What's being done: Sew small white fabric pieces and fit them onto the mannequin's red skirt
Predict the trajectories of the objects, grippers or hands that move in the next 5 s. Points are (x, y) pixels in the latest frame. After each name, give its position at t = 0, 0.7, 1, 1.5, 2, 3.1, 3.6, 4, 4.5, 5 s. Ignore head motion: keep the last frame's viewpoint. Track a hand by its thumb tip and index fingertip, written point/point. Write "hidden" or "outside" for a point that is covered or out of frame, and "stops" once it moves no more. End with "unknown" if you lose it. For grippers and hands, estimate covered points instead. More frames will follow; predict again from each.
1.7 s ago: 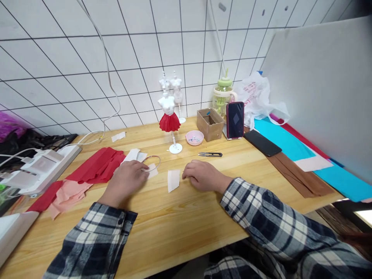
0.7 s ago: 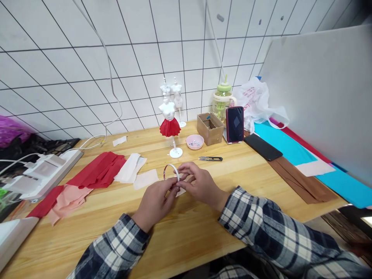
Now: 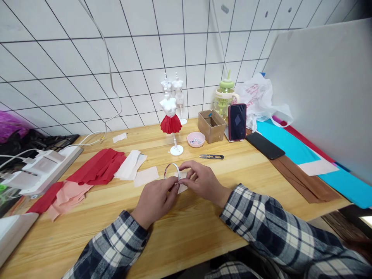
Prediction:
thin roll of double-sided tape: (171, 174) (175, 177) (178, 186) (151, 166) (148, 174) stops
small white fabric piece: (182, 184) (182, 184) (182, 184) (182, 184) (182, 184) (177, 174) stops
left hand: (177, 186)/(177, 189) (176, 189)/(173, 202) (178, 191)/(176, 204) (158, 172)/(157, 178) (181, 179)/(182, 183) (180, 181)/(186, 179) (183, 182)/(186, 186) (182, 181)/(184, 187) (179, 183)/(183, 189) (180, 181)/(185, 186)
right hand: (179, 182)/(179, 172) (178, 188)/(177, 190) (182, 193)/(180, 198) (184, 169)/(185, 172) (179, 178)/(181, 180) (184, 177)/(183, 177) (182, 179)/(181, 183) (181, 179)/(181, 184) (182, 183)/(176, 184) (181, 182)/(180, 183)

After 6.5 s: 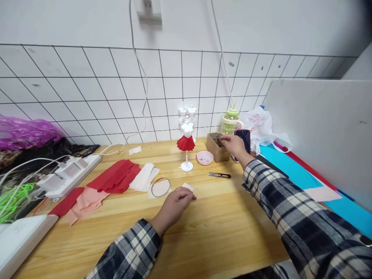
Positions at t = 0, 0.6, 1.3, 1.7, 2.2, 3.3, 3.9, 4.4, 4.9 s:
small white fabric piece: (188, 188) (189, 188) (189, 188) (189, 187) (190, 198) (191, 208) (192, 205) stops
left hand: (192, 195)/(196, 201) (191, 194)/(195, 198) (193, 195)/(196, 199) (195, 195)/(198, 199) (188, 188)/(192, 187) (193, 195)/(193, 203) (190, 194)/(193, 196) stops
right hand: (224, 141)/(220, 138) (195, 189)/(193, 187) (195, 190)/(192, 188) (193, 196)/(193, 196) (198, 190)/(202, 164) (196, 195)/(192, 175) (198, 191)/(195, 176) stops

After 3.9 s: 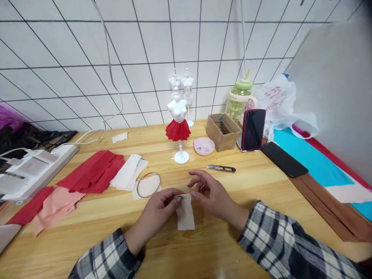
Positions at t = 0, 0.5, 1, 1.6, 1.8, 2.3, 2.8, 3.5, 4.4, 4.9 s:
small white fabric piece: (185, 212) (184, 212) (186, 212) (185, 213) (184, 212) (183, 210) (188, 209) (187, 208) (186, 206) (191, 171)
left hand: (183, 197)/(187, 199) (183, 197)/(186, 199) (184, 197)/(187, 199) (184, 198)/(185, 198) (184, 195)/(184, 196) (184, 192)/(184, 192) (186, 194)/(184, 192) (185, 191)/(181, 200) (182, 193)/(183, 194) (170, 187)/(169, 180)
right hand: (193, 194)/(189, 174) (193, 196)/(191, 172) (192, 195)/(189, 174) (190, 199)/(185, 178) (190, 196)/(186, 176) (189, 195)/(187, 191) (188, 194)/(188, 190) (189, 194)/(187, 189) (189, 190)/(186, 182) (195, 181)/(194, 181)

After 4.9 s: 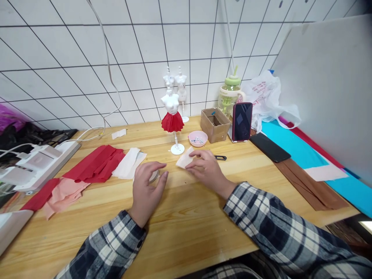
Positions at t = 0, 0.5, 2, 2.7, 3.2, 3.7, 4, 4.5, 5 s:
small white fabric piece: (185, 159) (183, 173) (182, 174) (183, 175) (182, 175) (182, 177) (187, 182) (191, 184) (187, 182)
left hand: (166, 171)/(165, 166) (180, 183)/(180, 185) (179, 181)/(176, 183) (178, 181)/(175, 176) (183, 185)/(182, 178) (180, 181)/(179, 182) (175, 176)/(176, 171) (187, 171)/(186, 172) (183, 174)/(182, 175)
right hand: (189, 167)/(188, 167) (187, 180)/(186, 179) (188, 180)/(191, 182) (192, 180)/(189, 176) (189, 181)/(189, 182) (185, 182)/(184, 177) (192, 182)/(192, 183) (193, 172)/(191, 174) (192, 172)/(189, 171)

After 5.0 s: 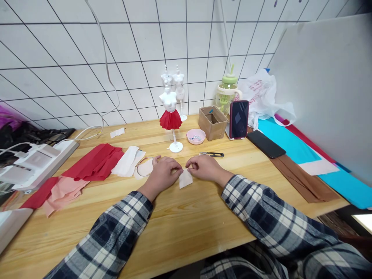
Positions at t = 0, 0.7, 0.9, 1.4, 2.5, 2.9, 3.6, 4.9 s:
thin roll of double-sided tape: (146, 167) (146, 167) (146, 167) (146, 167) (148, 166) (166, 157) (133, 161) (177, 163)
small pinkish-white fabric piece: (145, 168) (145, 168) (145, 168) (145, 168) (145, 168) (170, 166) (158, 154) (158, 154)
left hand: (182, 170)/(181, 172) (180, 171)/(181, 173) (180, 171)/(182, 174) (180, 176)/(184, 176) (147, 176)/(150, 173) (161, 168)/(160, 170) (145, 165)/(151, 156) (183, 179)/(185, 178)
right hand: (190, 169)/(187, 168) (191, 168)/(189, 169) (192, 169)/(189, 170) (197, 168)/(189, 169) (196, 164)/(189, 166) (189, 172)/(180, 154) (191, 170)/(186, 171) (182, 174)/(182, 165)

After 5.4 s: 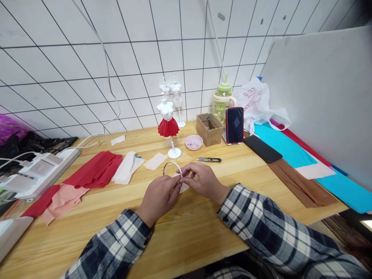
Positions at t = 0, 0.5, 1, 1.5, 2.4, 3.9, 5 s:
thin roll of double-sided tape: (172, 172) (170, 174) (173, 176) (152, 167) (150, 171) stops
left hand: (180, 185)/(182, 183) (178, 181)/(180, 179) (172, 178)/(174, 187) (160, 172)/(157, 172) (177, 177)/(179, 177) (174, 178)/(178, 180) (177, 179)/(177, 182)
right hand: (180, 180)/(182, 177) (181, 176)/(181, 173) (181, 179)/(180, 181) (184, 171)/(182, 172) (186, 171)/(184, 169) (179, 180)/(175, 180) (183, 174)/(183, 174)

